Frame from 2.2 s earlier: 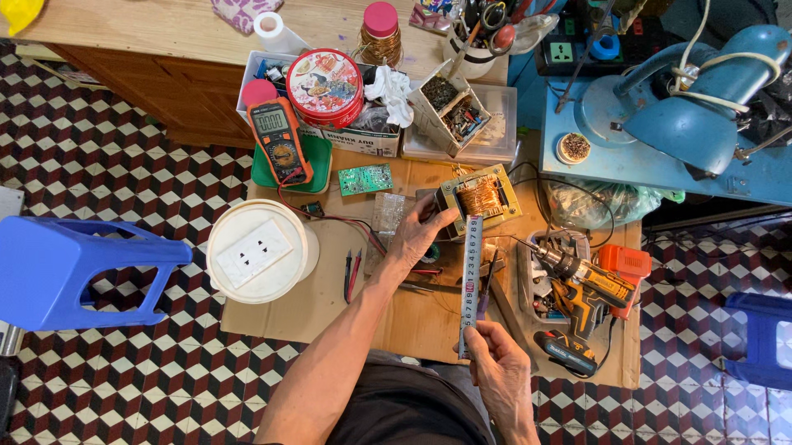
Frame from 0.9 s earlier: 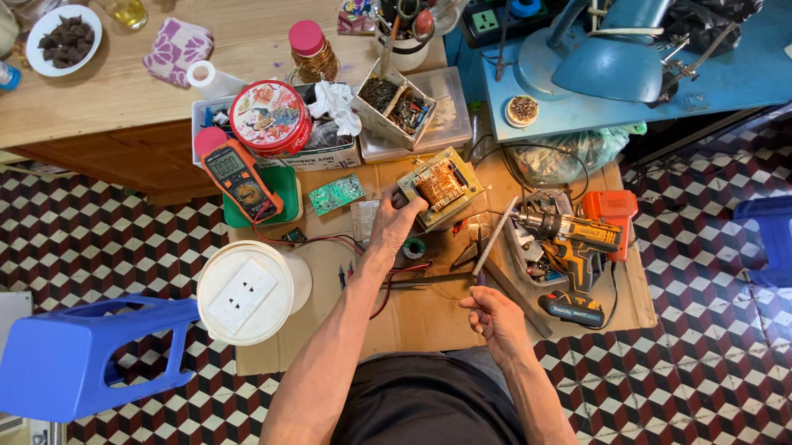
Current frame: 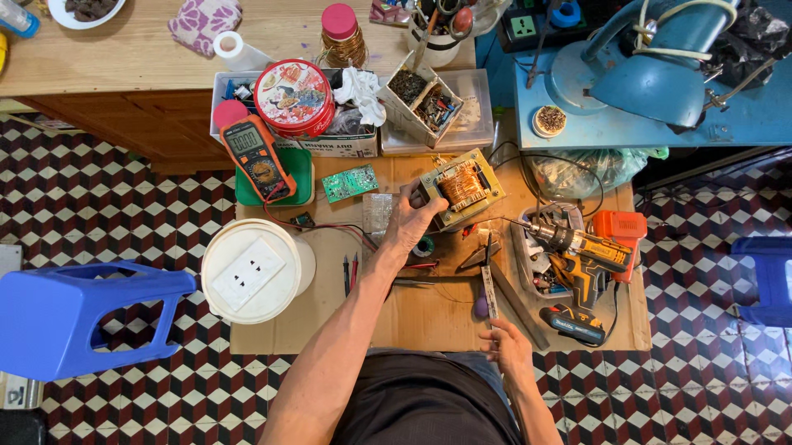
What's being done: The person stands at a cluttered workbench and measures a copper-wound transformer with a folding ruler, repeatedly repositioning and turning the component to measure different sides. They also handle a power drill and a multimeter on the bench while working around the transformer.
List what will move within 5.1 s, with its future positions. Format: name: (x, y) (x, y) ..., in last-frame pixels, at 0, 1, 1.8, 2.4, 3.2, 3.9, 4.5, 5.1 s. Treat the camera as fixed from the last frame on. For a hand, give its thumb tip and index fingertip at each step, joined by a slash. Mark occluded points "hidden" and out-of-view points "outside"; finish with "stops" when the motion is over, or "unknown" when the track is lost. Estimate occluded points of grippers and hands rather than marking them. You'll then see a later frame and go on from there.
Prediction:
copper-wound transformer: (459, 189) (457, 185) (457, 183) (462, 191) (453, 180) (453, 180) (453, 182) (445, 173)
white numbered ruler strip: (490, 294) (493, 297) (498, 251) (574, 321) (595, 191) (500, 117) (506, 150) (519, 150)
left hand: (444, 203)/(423, 181) (440, 199)/(424, 177) (444, 198)/(425, 176) (441, 205)/(427, 181) (403, 193)/(376, 184) (408, 182)/(403, 181) (431, 196)/(430, 195) (432, 189)/(439, 184)
right hand: (496, 329)/(490, 321) (484, 328)/(490, 334) (481, 287)/(480, 280) (531, 273)/(533, 266) (550, 192)/(539, 189) (482, 124)/(481, 127) (496, 155)/(491, 157) (512, 154)/(507, 160)

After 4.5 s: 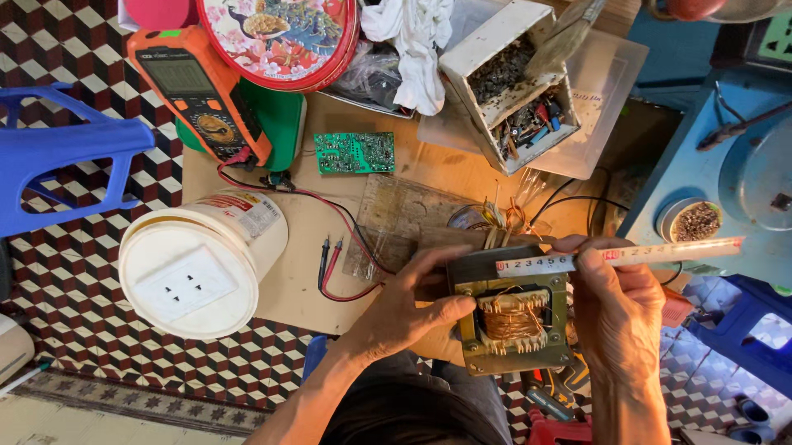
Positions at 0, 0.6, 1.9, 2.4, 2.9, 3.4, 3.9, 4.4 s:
copper-wound transformer: (511, 311) (506, 304) (526, 340) (519, 306) (505, 288) (504, 304) stops
white numbered ruler strip: (616, 257) (638, 283) (629, 302) (604, 277) (617, 286) (666, 353) (612, 362) (612, 317)
left hand: (468, 305)/(466, 252) (473, 296)/(487, 261) (490, 366)/(465, 280) (481, 333)/(455, 257) (455, 292)/(450, 232) (464, 337)/(441, 307) (494, 338)/(490, 309) (486, 329)/(491, 309)
right hand: (596, 255)/(586, 249) (623, 281)/(609, 278) (611, 286)/(586, 247) (599, 266)/(578, 223) (614, 271)/(599, 216) (652, 338)/(634, 304) (597, 355)/(592, 342) (596, 312)/(582, 308)

